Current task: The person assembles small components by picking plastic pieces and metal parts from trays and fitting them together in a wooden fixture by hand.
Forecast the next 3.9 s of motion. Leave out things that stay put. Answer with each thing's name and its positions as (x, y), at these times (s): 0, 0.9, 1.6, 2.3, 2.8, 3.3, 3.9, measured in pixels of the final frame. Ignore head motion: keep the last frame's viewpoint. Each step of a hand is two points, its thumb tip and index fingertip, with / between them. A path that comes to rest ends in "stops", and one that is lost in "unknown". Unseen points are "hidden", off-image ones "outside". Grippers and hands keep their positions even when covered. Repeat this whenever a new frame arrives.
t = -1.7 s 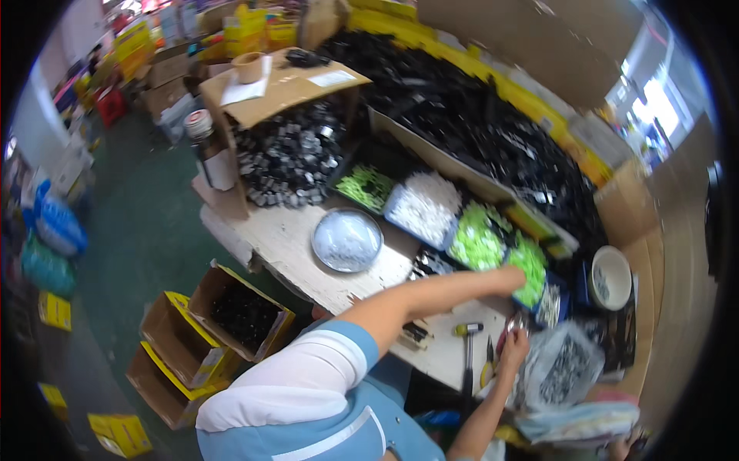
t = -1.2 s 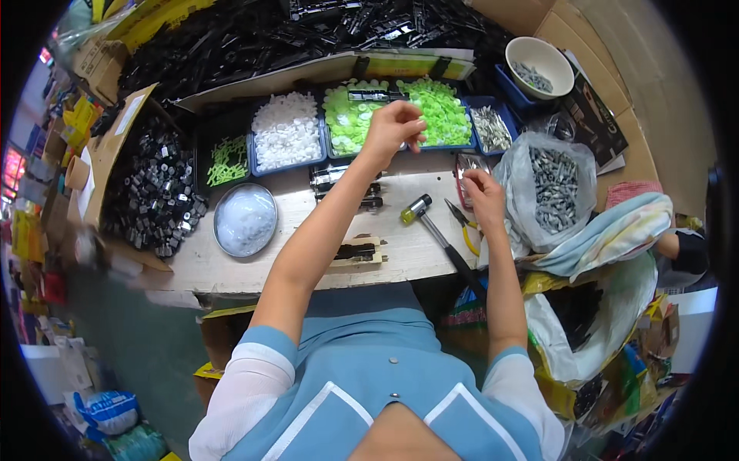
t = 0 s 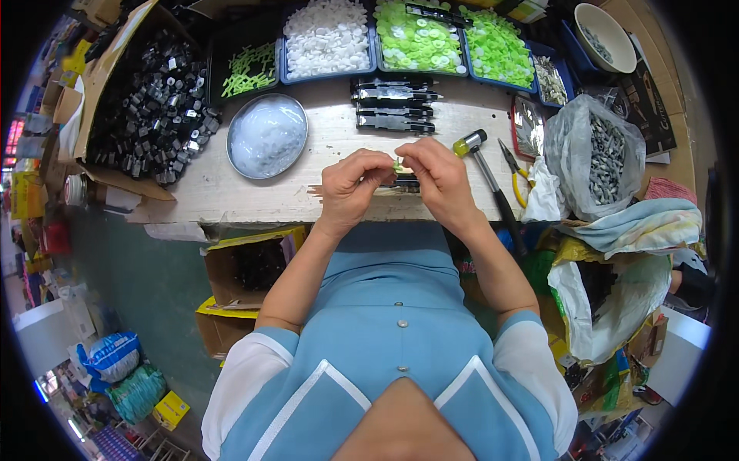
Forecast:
small green plastic piece: (401, 168) (379, 183) (385, 182) stops
thin green plastic lever: hidden hidden hidden hidden (245, 76) (220, 53) (211, 27)
left hand: (387, 172)/(392, 165) (374, 187)/(373, 184) (380, 183)/(380, 174) (271, 73)/(273, 72) (232, 70)/(241, 66) (220, 56)/(223, 36) (216, 27)/(217, 26)
right hand: (408, 161)/(404, 157) (395, 184)/(394, 181) (524, 132)/(522, 123) (601, 168)/(605, 161) (589, 157)/(590, 152) (581, 137)/(584, 132) (565, 121)/(565, 118)

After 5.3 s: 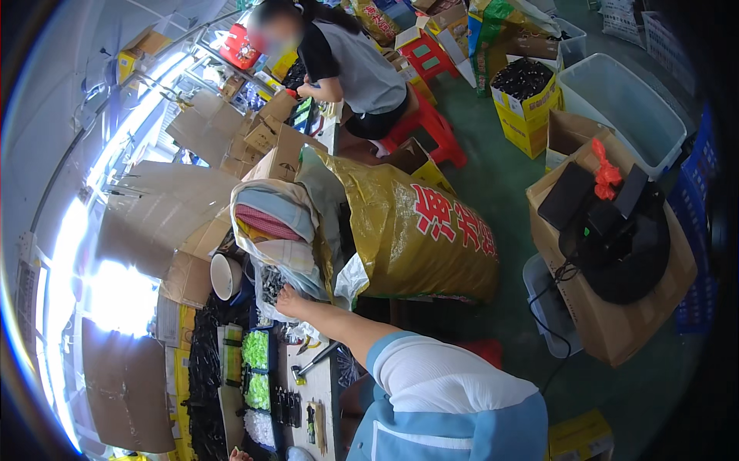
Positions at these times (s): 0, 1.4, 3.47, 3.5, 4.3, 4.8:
thin green plastic lever: hidden outside outside (313, 460) (295, 442) (303, 458)
left hand: (229, 446)/(236, 449) outside outside outside (298, 446)/(294, 446) outside/(302, 460)
right hand: (286, 306)/(288, 305) (289, 294)/(279, 286) (302, 406)/(297, 408) (302, 408)/(297, 409) (298, 420)/(294, 417) (302, 421)/(297, 420)

